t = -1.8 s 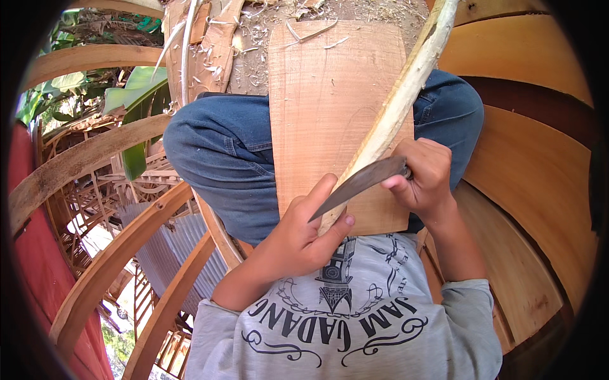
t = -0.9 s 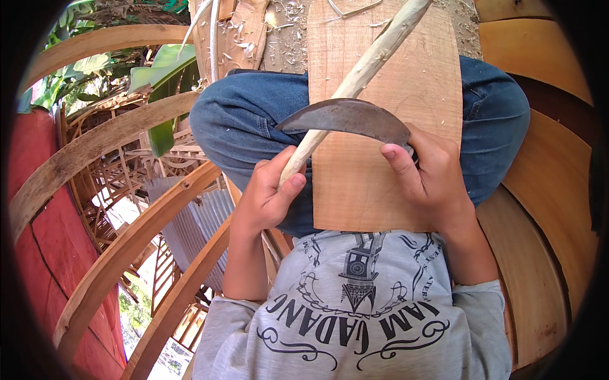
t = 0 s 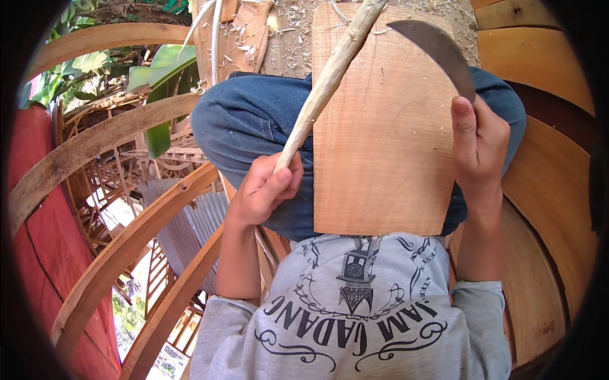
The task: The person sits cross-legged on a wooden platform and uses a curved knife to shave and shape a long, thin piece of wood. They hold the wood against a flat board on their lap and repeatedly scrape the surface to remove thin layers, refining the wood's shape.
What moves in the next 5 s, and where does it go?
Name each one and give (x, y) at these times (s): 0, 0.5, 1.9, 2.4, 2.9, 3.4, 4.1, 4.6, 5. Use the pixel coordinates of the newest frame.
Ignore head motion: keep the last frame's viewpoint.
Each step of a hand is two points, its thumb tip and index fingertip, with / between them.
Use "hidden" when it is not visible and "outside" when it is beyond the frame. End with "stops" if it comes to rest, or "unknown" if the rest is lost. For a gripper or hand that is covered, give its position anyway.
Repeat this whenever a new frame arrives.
long thin wooden stick: (341, 57) (370, 60) (376, 61) (383, 55) (387, 55) (378, 60) (376, 67) stops
curved knife: (449, 59) (407, 76) (420, 88) (556, 56) (408, 81) (523, 41) (434, 52) (369, 91) (499, 31)
left hand: (289, 169)/(293, 185) (321, 170)/(309, 167) (327, 162)/(310, 165) (326, 163)/(312, 167) (334, 160)/(313, 169) (334, 159)/(314, 167) (334, 158)/(312, 169) (325, 156)/(312, 166) (316, 167)/(314, 169)
right hand: (453, 95)/(454, 107) (417, 95)/(445, 111) (431, 107)/(445, 127) (546, 67)/(541, 110) (402, 100)/(441, 118) (513, 61)/(516, 103) (431, 76)/(465, 107) (378, 110)/(419, 126) (487, 53)/(500, 99)

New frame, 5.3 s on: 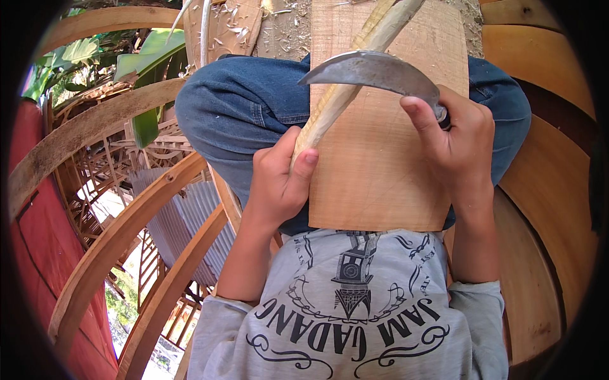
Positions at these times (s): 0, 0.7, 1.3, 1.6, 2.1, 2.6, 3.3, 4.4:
long thin wooden stick: (369, 44) (362, 47) (380, 22) (389, 36) (386, 30) (403, 39) (394, 43) (415, 38)
curved knife: (395, 74) (436, 48) (408, 44) hidden (441, 17) (405, 80) (402, 67) (525, 55)
left hand: (317, 144)/(310, 154) (317, 142)/(313, 146) (319, 145)/(311, 147) (321, 149)/(315, 152) (316, 148)/(313, 149) (328, 153)/(311, 155) (335, 156)/(308, 158) (326, 162)/(308, 158)
right hand: (410, 91)/(441, 110) (441, 76)/(459, 101) (401, 65)/(453, 90) (533, 38)/(534, 82) (443, 43)/(477, 88) (413, 107)/(434, 120) (400, 103)/(439, 121) (499, 91)/(505, 95)

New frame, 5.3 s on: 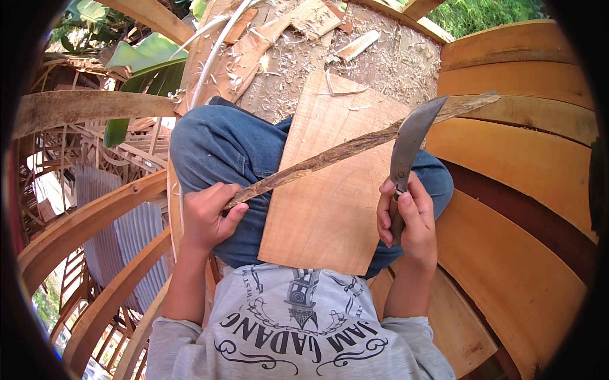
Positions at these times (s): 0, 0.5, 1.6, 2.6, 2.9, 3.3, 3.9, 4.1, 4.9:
long thin wooden stick: (366, 142) (361, 153) (327, 86) (411, 109) (421, 115) (335, 93) (409, 102) (405, 94) (393, 90)
curved knife: (406, 147) (405, 156) (370, 137) (358, 208) (373, 204) (385, 189) (380, 194) (374, 191) (349, 205)
left hand: (250, 203)/(238, 193) (253, 205)/(239, 194) (229, 162)/(235, 188) (329, 264)/(297, 260) (333, 268)/(302, 265) (304, 222)/(297, 232) (351, 246)/(345, 221) (348, 242)/(339, 231) (332, 238)/(333, 214)
right hand: (405, 189)/(383, 188) (410, 183)/(394, 197) (367, 166)/(367, 167) (350, 223)/(400, 224) (382, 209)/(421, 214) (391, 202)/(412, 210) (360, 213)/(405, 211) (361, 206)/(405, 206) (337, 222)/(379, 211)

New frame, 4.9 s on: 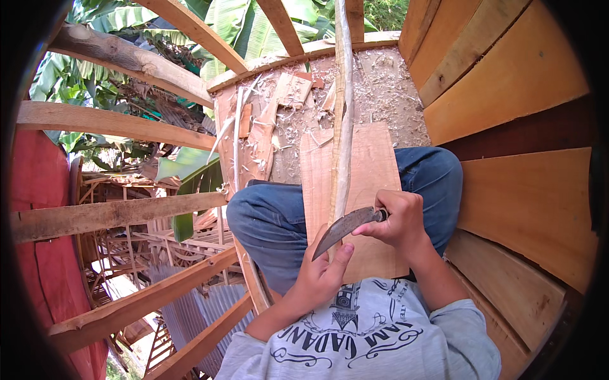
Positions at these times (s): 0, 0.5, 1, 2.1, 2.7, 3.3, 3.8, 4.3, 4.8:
long thin wooden stick: (344, 123) (365, 129) (366, 127) (363, 134) (324, 157) (361, 142) (320, 156) (360, 140) (311, 157)
curved knife: (356, 219) (376, 199) (378, 198) (370, 206) (418, 154) (366, 214) (386, 187) (363, 214) (408, 170)
left hand: (348, 247)/(347, 230) (357, 252)/(355, 230) (360, 250)/(356, 251) (361, 266)/(341, 261) (338, 259)/(324, 261) (360, 268)/(343, 266) (331, 254)/(320, 252) (356, 264)/(338, 262) (317, 254)/(308, 250)
right hand: (347, 234)/(387, 215) (364, 214)/(406, 192) (367, 212)/(413, 190) (357, 224)/(406, 202) (418, 164)/(434, 180) (356, 225)/(403, 204) (381, 201)/(407, 203) (352, 228)/(401, 210) (403, 182)/(425, 191)

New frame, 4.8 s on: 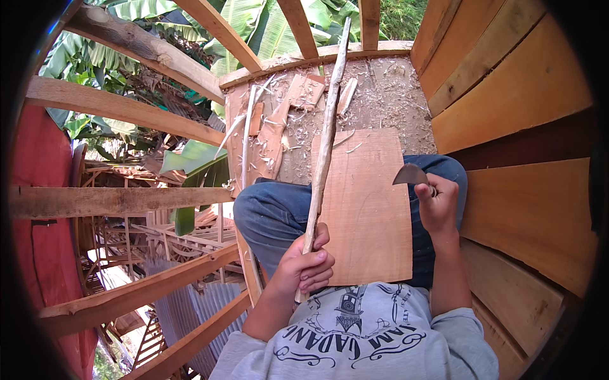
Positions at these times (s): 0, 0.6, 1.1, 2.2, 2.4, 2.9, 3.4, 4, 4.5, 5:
long thin wooden stick: (324, 157) (355, 145) (403, 177) (369, 157) (391, 168) (367, 149) (439, 207) (328, 155) (358, 158) (362, 159)
curved knife: (415, 175) (361, 212) (443, 124) (381, 185) (415, 141) (373, 209) (450, 113) (390, 173) (394, 163) (405, 141)
left hand: (325, 252)/(316, 248) (353, 266)/(339, 260) (363, 287)/(352, 282) (352, 275)/(350, 264) (356, 283)/(353, 273) (338, 260)/(336, 252) (363, 288)/(354, 280) (300, 244)/(291, 243) (304, 245)/(290, 249) (300, 248)/(293, 248)
right hand: (410, 185)/(430, 196) (349, 228)/(397, 204) (437, 133)/(449, 161) (368, 200)/(409, 188) (408, 155)/(427, 171) (370, 217)/(399, 215) (449, 126)/(450, 159) (391, 183)/(404, 199) (393, 196)/(400, 174) (404, 178)/(401, 164)

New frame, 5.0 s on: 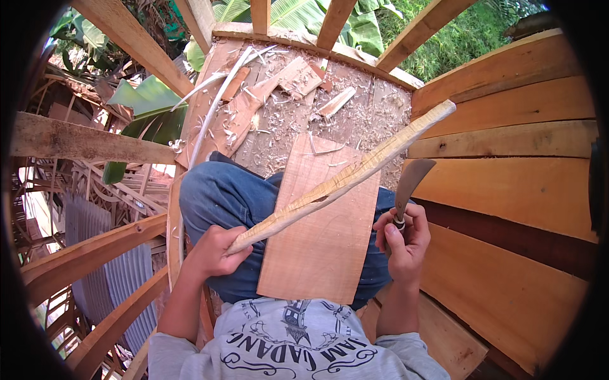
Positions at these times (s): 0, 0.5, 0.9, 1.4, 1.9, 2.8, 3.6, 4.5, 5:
long thin wooden stick: (344, 179) (340, 183) (336, 179) (343, 173) (336, 179) (316, 238) (327, 221) (327, 223) (332, 226)
curved knife: (406, 188) (386, 178) (387, 173) (475, 160) (490, 156) (352, 220) (327, 238) (331, 225) (365, 200)
left hand: (249, 250)/(242, 249) (239, 251)/(235, 250) (241, 248)/(235, 249) (243, 244)/(234, 246) (241, 247)/(236, 246) (285, 295)/(276, 261) (309, 249)/(312, 244) (316, 255)/(308, 252) (319, 256)/(310, 251)
right hand: (392, 222)/(392, 207) (382, 208)/(392, 214) (384, 190)/(409, 205) (461, 176)/(455, 203) (478, 169)/(462, 194) (321, 239)/(305, 235) (329, 252)/(345, 258) (333, 237)/(359, 247) (361, 214)/(385, 228)

